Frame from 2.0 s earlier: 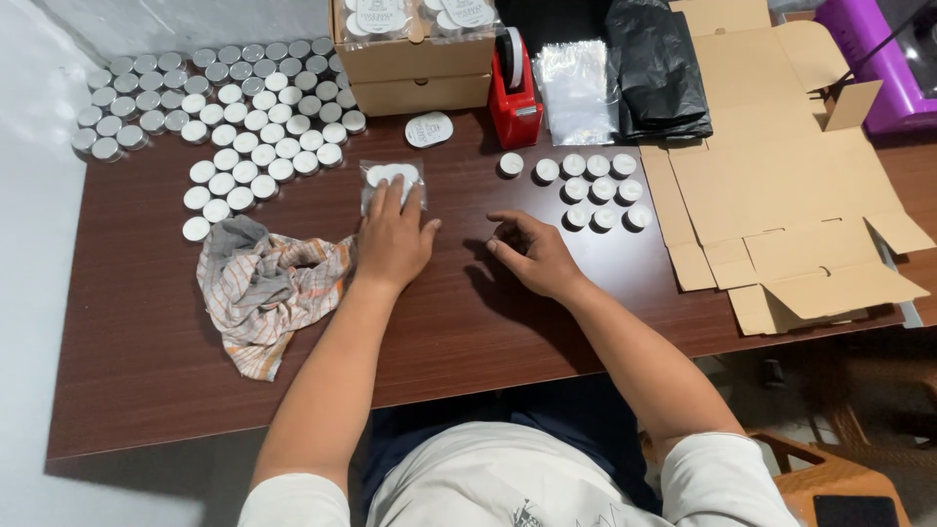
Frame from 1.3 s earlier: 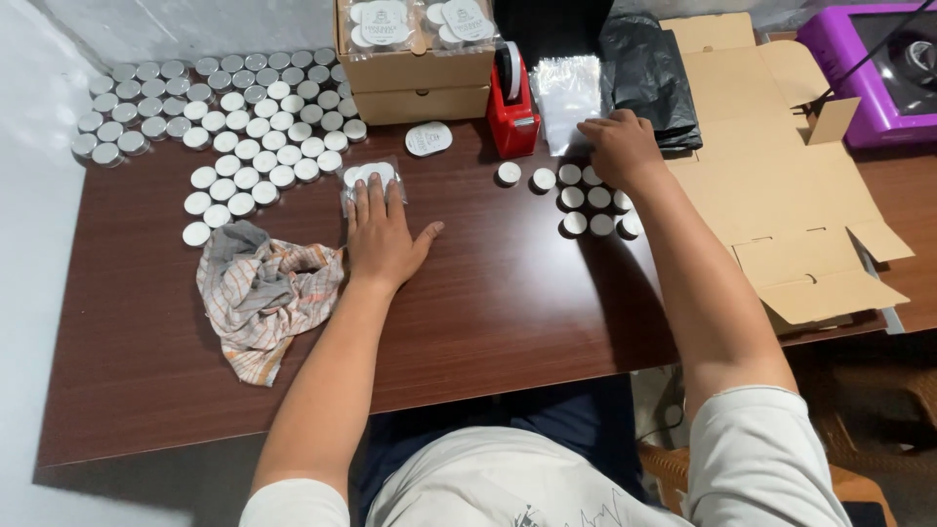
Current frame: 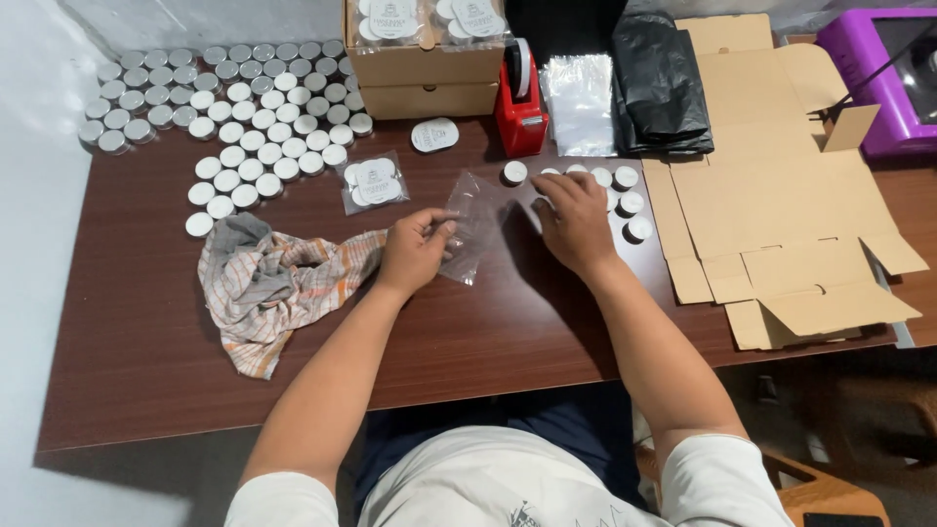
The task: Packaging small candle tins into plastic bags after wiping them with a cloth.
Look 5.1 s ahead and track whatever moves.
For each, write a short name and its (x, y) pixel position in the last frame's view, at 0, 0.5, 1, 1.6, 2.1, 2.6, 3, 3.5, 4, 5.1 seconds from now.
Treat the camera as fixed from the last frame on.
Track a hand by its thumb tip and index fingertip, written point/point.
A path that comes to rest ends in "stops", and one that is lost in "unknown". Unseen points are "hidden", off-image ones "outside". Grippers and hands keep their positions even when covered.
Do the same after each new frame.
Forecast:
white tealight candle tin: (514, 173) (506, 203) (533, 211) (499, 227) (492, 232) (451, 201) stops
white tealight candle tin: (549, 176) (549, 176) (549, 176) (549, 176) (549, 176) (549, 176) (551, 176) (511, 217) (505, 239) (482, 247)
left hand: (456, 227)/(460, 218) (446, 210)/(445, 201) (447, 226)/(454, 213) (454, 240)/(469, 225) (485, 269)/(494, 247) (470, 250)/(476, 257) (483, 276)/(473, 253) (478, 270)/(473, 254) (468, 248)/(466, 243) (475, 240)/(471, 240)
right hand: (541, 198)/(532, 178) (513, 221)/(506, 206) (529, 223)/(535, 204) (508, 238)/(504, 226) (514, 246)/(520, 234) (500, 262)/(486, 213) (538, 219)/(533, 189) (515, 235)/(513, 221) (499, 251)/(505, 231) (484, 259)/(485, 245)

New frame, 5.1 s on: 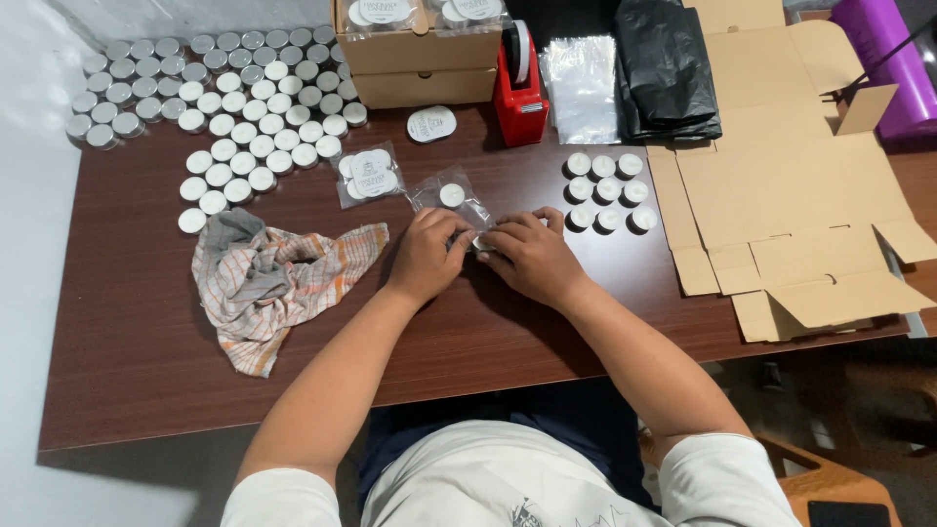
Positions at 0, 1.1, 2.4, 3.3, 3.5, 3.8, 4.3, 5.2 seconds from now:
clear plastic bag: (454, 209) (456, 207) (476, 231) (474, 223) (475, 224) (477, 221) (475, 225) (474, 217)
white tealight candle tin: (451, 195) (451, 195) (486, 215) (480, 194) stops
white tealight candle tin: (482, 242) (480, 239) (465, 228) (458, 204) stops
white tealight candle tin: (580, 218) (580, 218) (580, 218) (580, 218) (580, 218) (578, 216) (531, 232) (496, 219)
left hand: (474, 234)/(470, 234) (480, 232)/(476, 231) (465, 245)/(459, 217) (460, 245)/(455, 237) (495, 276)/(474, 244) (485, 268)/(480, 254) (479, 256)/(479, 254) (494, 258)/(496, 254)
right hand: (484, 254)/(485, 239) (486, 253)/(498, 223) (502, 254)/(500, 239) (513, 244)/(505, 225) (498, 259)/(499, 232) (572, 213)/(584, 205) (526, 246)/(520, 225) (507, 235)/(512, 227)

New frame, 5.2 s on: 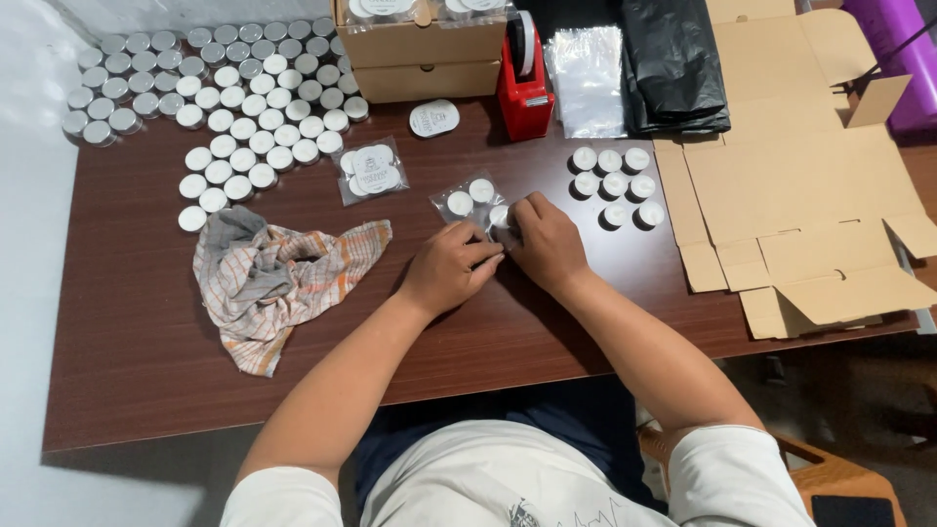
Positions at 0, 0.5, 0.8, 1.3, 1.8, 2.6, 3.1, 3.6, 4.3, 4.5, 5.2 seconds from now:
clear plastic bag: (477, 214) (478, 217) (479, 217) (475, 216) (470, 208) (496, 221) stops
white tealight candle tin: (480, 190) (480, 190) (480, 190) (480, 190) (480, 190) (509, 198) (506, 192) (514, 195) (504, 190) stops
white tealight candle tin: (460, 203) (460, 203) (460, 203) (460, 203) (460, 203) (484, 202) (477, 199) (486, 197) (477, 197) stops
white tealight candle tin: (501, 217) (493, 214) (493, 214) (493, 214) (493, 214) (488, 225) stops
white tealight candle tin: (586, 183) (586, 183) (560, 201) (503, 257) (495, 240) (509, 222) stops
left hand: (499, 256)/(501, 252) (489, 252)/(488, 248) (488, 249)/(488, 247) (489, 245)/(489, 244) (486, 243)/(494, 235) (504, 266)/(514, 260) (493, 268)/(494, 229) (484, 265)/(478, 249) (476, 270)/(477, 259) (485, 272)/(481, 256) (479, 268)/(477, 263)
right hand: (511, 232)/(516, 224) (526, 254)/(530, 203) (564, 220)/(564, 202) (503, 268)/(504, 254) (495, 252)/(498, 239) (514, 240)/(512, 228) (521, 244)/(515, 217) (524, 254)/(521, 236) (533, 273)/(514, 239) (524, 264)/(514, 237) (440, 132)/(426, 115)

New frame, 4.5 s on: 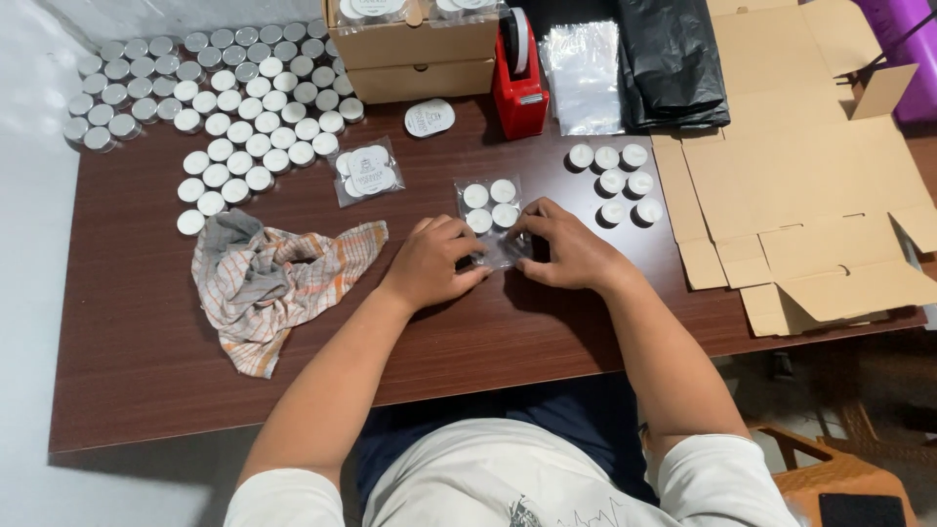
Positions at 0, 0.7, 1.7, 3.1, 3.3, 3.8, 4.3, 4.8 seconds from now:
white oval printed label: (429, 117) (425, 117) (524, 248) (499, 221) (500, 219) (498, 202) stops
left hand: (483, 270)/(479, 254) (477, 267)/(475, 262) (482, 262)/(481, 258) (494, 260)/(493, 258) (495, 261)/(495, 259) (495, 263)/(495, 260) (485, 236)/(457, 190) (483, 244)/(475, 198)
right hand: (522, 262)/(511, 235) (437, 130)/(423, 113) (536, 248)/(535, 244) (507, 258)/(511, 242) (514, 244)/(518, 241) (528, 234)/(534, 225) (504, 241)/(522, 188) (504, 236)/(519, 192)

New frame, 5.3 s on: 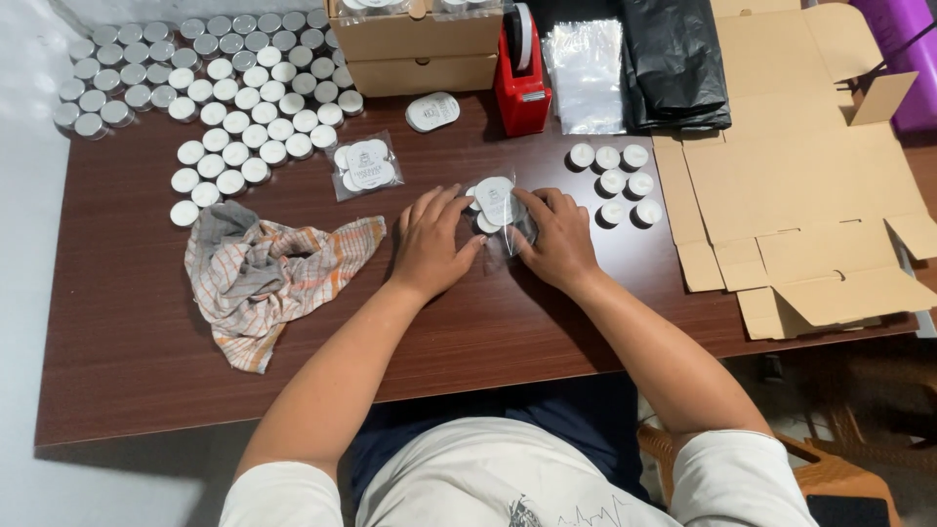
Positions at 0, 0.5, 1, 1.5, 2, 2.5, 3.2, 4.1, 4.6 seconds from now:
clear plastic bag: (495, 215) (494, 214) (497, 215) (491, 211) (501, 245) (501, 249) (500, 261) stops
white tealight candle tin: (474, 198) (473, 198) (472, 197) (468, 198) (489, 267) (486, 269) stops
white tealight candle tin: (486, 222) (487, 223) (488, 223) (490, 233) (493, 245) (491, 245) (490, 250) hidden hidden
left hand: (480, 242)/(470, 200) (475, 241)/(473, 205) (482, 255)/(488, 246) (478, 238)/(485, 231) (468, 223)/(472, 218) (482, 230)/(479, 219) (472, 238)/(479, 226) (498, 305)/(493, 269) (501, 287)/(495, 265)
right hand: (510, 231)/(517, 195) (512, 226)/(517, 200) (542, 245)/(526, 208) (534, 249)/(526, 224) (533, 224)/(534, 219) (527, 220)/(528, 213) (524, 233)/(520, 221) (529, 263)/(523, 257) (524, 256)/(516, 240)

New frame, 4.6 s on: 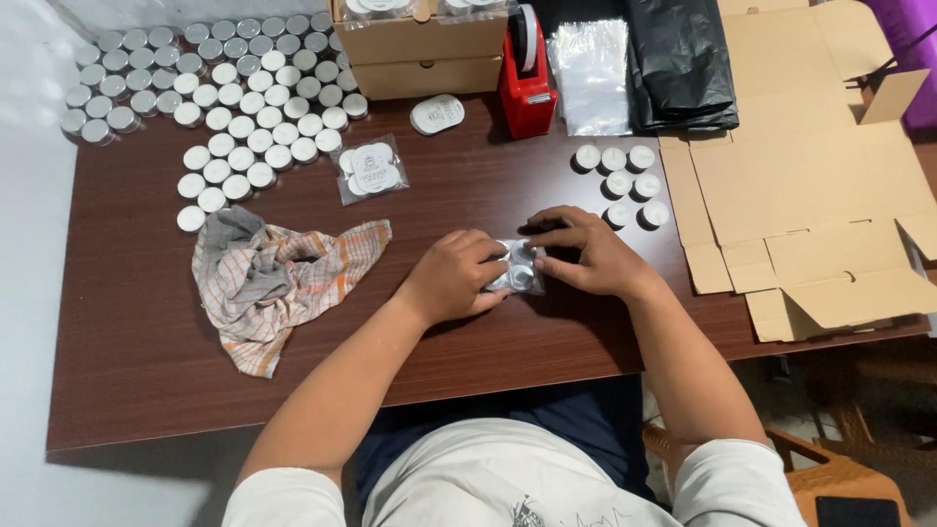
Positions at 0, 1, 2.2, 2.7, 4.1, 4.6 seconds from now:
clear plastic bag: (512, 268) (512, 256) (498, 244) (498, 246) (492, 235) (493, 224)
white tealight candle tin: (496, 280) (496, 270) (486, 261) (487, 261) hidden hidden
left hand: (509, 291)/(503, 269) (505, 282)/(502, 260) (492, 266)/(486, 249) (499, 269)/(486, 251) (479, 229)/(488, 228) (474, 226)/(484, 210)
right hand: (533, 260)/(525, 244) (543, 97)/(540, 107) (503, 237)/(511, 227) (499, 241)/(519, 231) (512, 223)/(511, 206) (517, 227)/(522, 195)

